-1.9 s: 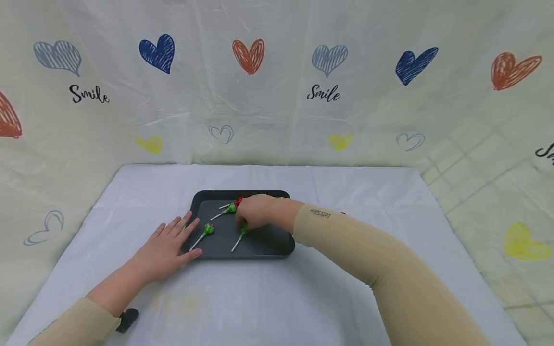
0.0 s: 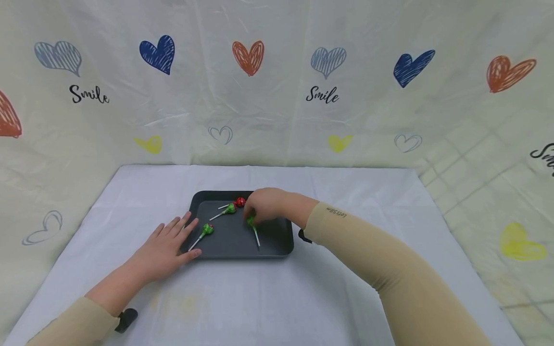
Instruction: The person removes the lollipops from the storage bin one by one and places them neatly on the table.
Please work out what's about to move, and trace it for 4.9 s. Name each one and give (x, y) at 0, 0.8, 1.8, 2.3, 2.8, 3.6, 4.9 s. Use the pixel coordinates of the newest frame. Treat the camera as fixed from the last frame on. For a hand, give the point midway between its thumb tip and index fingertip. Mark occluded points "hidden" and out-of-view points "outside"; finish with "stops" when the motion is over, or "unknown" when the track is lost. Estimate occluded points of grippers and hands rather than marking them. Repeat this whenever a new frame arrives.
green lollipop: (252, 224) (277, 211) (354, 213) (352, 220) stops
right hand: (256, 224) (283, 210) (360, 213) (357, 219) (355, 215) (333, 201) (226, 220)

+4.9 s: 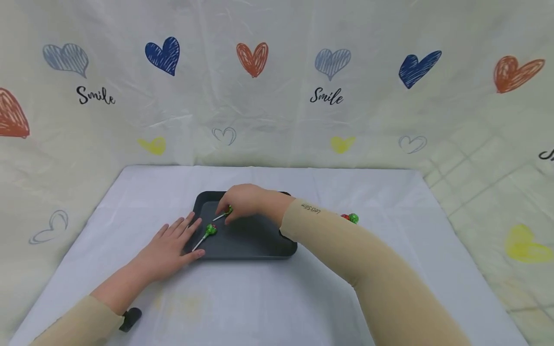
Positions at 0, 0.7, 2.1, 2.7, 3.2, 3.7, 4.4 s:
green lollipop: (209, 232) (210, 231) (254, 227) (254, 228) (253, 220) (271, 208) (334, 209)
right hand: (229, 221) (218, 232) (255, 220) (258, 226) (258, 218) (276, 207) (341, 208)

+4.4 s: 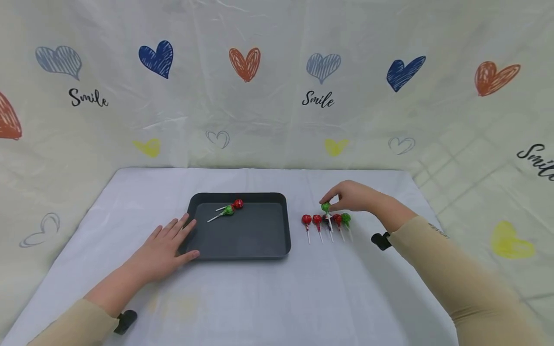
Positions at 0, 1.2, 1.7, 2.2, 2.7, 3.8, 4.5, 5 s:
green lollipop: (326, 209) (355, 220) stops
green lollipop: (227, 211) (227, 211) (227, 211) (227, 211) (227, 211) (227, 211) (225, 211) (235, 219)
right hand: (333, 208) (361, 218) (359, 211) (342, 202) (305, 199) (239, 206) (235, 212) (243, 218)

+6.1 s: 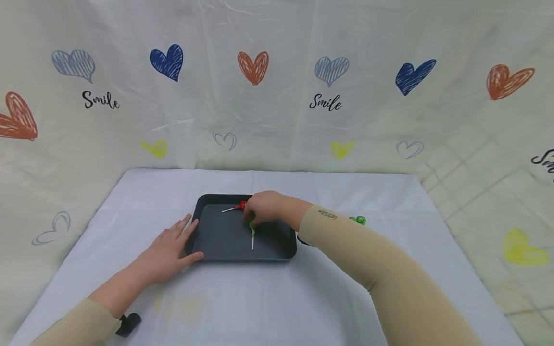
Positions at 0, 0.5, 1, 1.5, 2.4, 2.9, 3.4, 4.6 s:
green lollipop: (252, 228) (253, 229) (255, 228) (257, 227) (261, 217) (296, 208) (348, 212) (374, 223)
right hand: (255, 226) (254, 226) (258, 227) (259, 228) (265, 218) (301, 208) (355, 213) (378, 221)

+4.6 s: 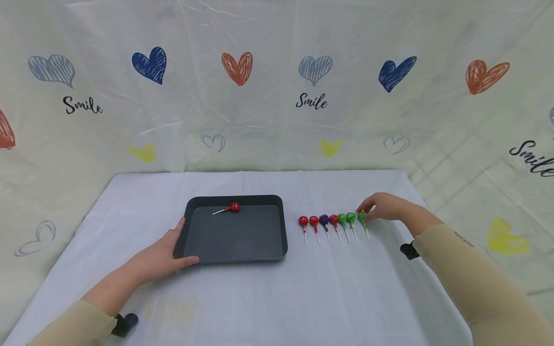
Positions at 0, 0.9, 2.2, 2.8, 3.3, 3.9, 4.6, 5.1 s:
right hand: (367, 218) (366, 215) (266, 201) (239, 207) (240, 211) stops

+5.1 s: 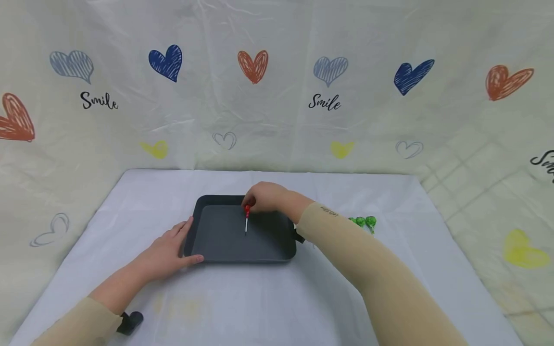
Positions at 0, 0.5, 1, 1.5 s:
red lollipop: (248, 210) (274, 201) (320, 206) (371, 214)
right hand: (254, 210) (281, 200) (326, 205) (377, 214)

